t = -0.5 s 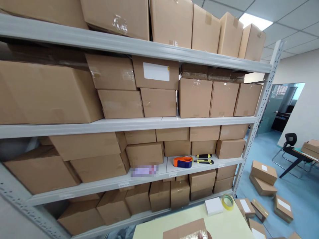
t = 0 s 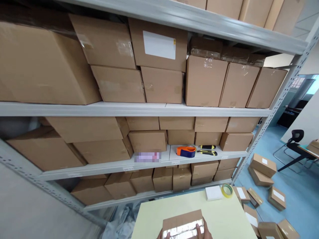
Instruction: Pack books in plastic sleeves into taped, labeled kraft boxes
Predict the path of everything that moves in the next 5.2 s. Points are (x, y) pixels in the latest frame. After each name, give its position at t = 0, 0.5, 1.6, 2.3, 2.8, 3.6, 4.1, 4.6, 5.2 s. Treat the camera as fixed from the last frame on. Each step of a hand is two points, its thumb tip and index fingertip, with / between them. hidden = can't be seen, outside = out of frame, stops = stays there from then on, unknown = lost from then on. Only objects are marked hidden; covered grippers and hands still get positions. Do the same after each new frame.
kraft box with white label: (183, 228) (184, 234) (185, 233) (188, 233) (188, 232) stops
orange and blue tape dispenser: (186, 152) (186, 152) (185, 152) (187, 196) (192, 221) (191, 229) (192, 234) (189, 234) (198, 225)
right hand: (193, 226)/(198, 212) (201, 225)/(200, 217) (184, 156)/(188, 151) (186, 202)/(189, 200) (194, 230)/(193, 227) (193, 238)/(197, 230) outside/(198, 235) outside/(196, 238) (197, 237)/(204, 229)

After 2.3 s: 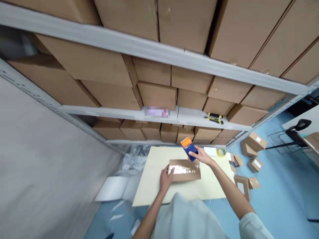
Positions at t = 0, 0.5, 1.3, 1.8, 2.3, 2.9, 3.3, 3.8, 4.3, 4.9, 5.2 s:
orange and blue tape dispenser: (189, 149) (191, 165) (189, 169) (190, 171) (189, 171) (197, 167) (195, 165) stops
left hand: (173, 168)/(170, 165) (174, 167)/(168, 163) (180, 165)/(179, 166) (180, 171)/(179, 170) (178, 171)/(177, 173) (165, 171)/(164, 173) (167, 170)/(166, 172) (170, 170)/(169, 172) (170, 170)/(167, 173) (185, 179)/(177, 162) (187, 181)/(177, 163)
right hand: (189, 152)/(190, 151) (192, 169)/(190, 168) (190, 174)/(193, 170) (191, 179)/(194, 173) (188, 178)/(192, 174) (195, 174)/(199, 171) (193, 172)/(198, 170) (190, 172)/(198, 169) (188, 174)/(195, 170) stops

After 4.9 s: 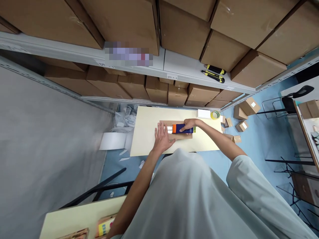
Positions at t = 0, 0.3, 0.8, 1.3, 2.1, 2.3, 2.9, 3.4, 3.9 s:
orange and blue tape dispenser: (183, 129) (184, 128) (200, 124) (207, 125) (204, 131) (206, 131) (180, 65) stops
right hand: (176, 136)/(185, 133) (177, 136)/(184, 132) (197, 131)/(203, 129) (204, 131)/(209, 130) (201, 136)/(201, 134) (205, 134)/(204, 133) (179, 69)/(184, 64) (180, 68)/(186, 62) (178, 139)/(174, 130)

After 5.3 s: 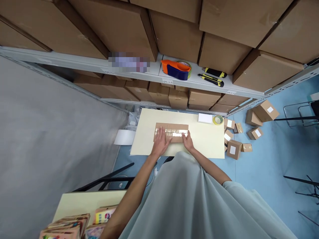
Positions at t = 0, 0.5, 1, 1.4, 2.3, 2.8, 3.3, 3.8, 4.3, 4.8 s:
kraft box with white label: (171, 133) (173, 134) (184, 136) (184, 137) (184, 137) (184, 137) (185, 137) (188, 134) (187, 136) (186, 139)
left hand: (171, 137)/(164, 128) (159, 133)/(160, 129) (175, 135)/(168, 129) (179, 135)/(168, 126) unknown

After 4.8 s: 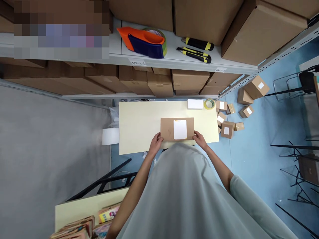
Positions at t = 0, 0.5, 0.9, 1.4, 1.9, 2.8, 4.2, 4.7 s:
kraft box with white label: (177, 129) (178, 126) (179, 123) (178, 123) (177, 130) stops
left hand: (163, 137)/(162, 132) (160, 129)/(160, 126) (167, 127)/(166, 122) (165, 131)/(158, 126) (160, 132)/(160, 132) (162, 128)/(158, 127) (165, 120)/(157, 115) (164, 122)/(159, 117)
right hand: (193, 136)/(190, 130) (193, 129)/(196, 122) (196, 123)/(193, 120) (193, 128)/(194, 124) (195, 131)/(193, 130) (191, 127)/(192, 127) (188, 122)/(193, 117) (190, 122)/(194, 119)

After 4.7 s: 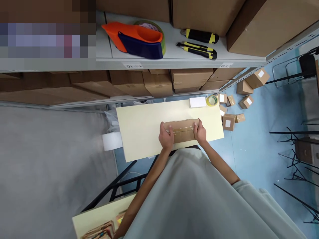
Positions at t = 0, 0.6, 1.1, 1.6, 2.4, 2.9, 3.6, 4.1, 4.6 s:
white label sheet: (197, 102) (197, 102) (197, 102) (197, 102) (193, 103) (196, 102) (195, 102) (185, 102) (182, 103)
left hand: (169, 126)/(162, 121) (168, 125)/(162, 122) (169, 133)/(163, 129) (171, 141)/(168, 135) (189, 108)/(191, 102) (191, 108)/(192, 108) (195, 109)/(195, 106) (182, 102)/(179, 99) (176, 106)/(175, 108)
right hand: (195, 123)/(198, 118) (196, 123)/(197, 117) (201, 129)/(203, 120) (200, 136)/(200, 128) (197, 106)/(195, 99) (203, 105)/(200, 105) (201, 103)/(199, 103) (192, 105)/(192, 104) (191, 108)/(190, 106)

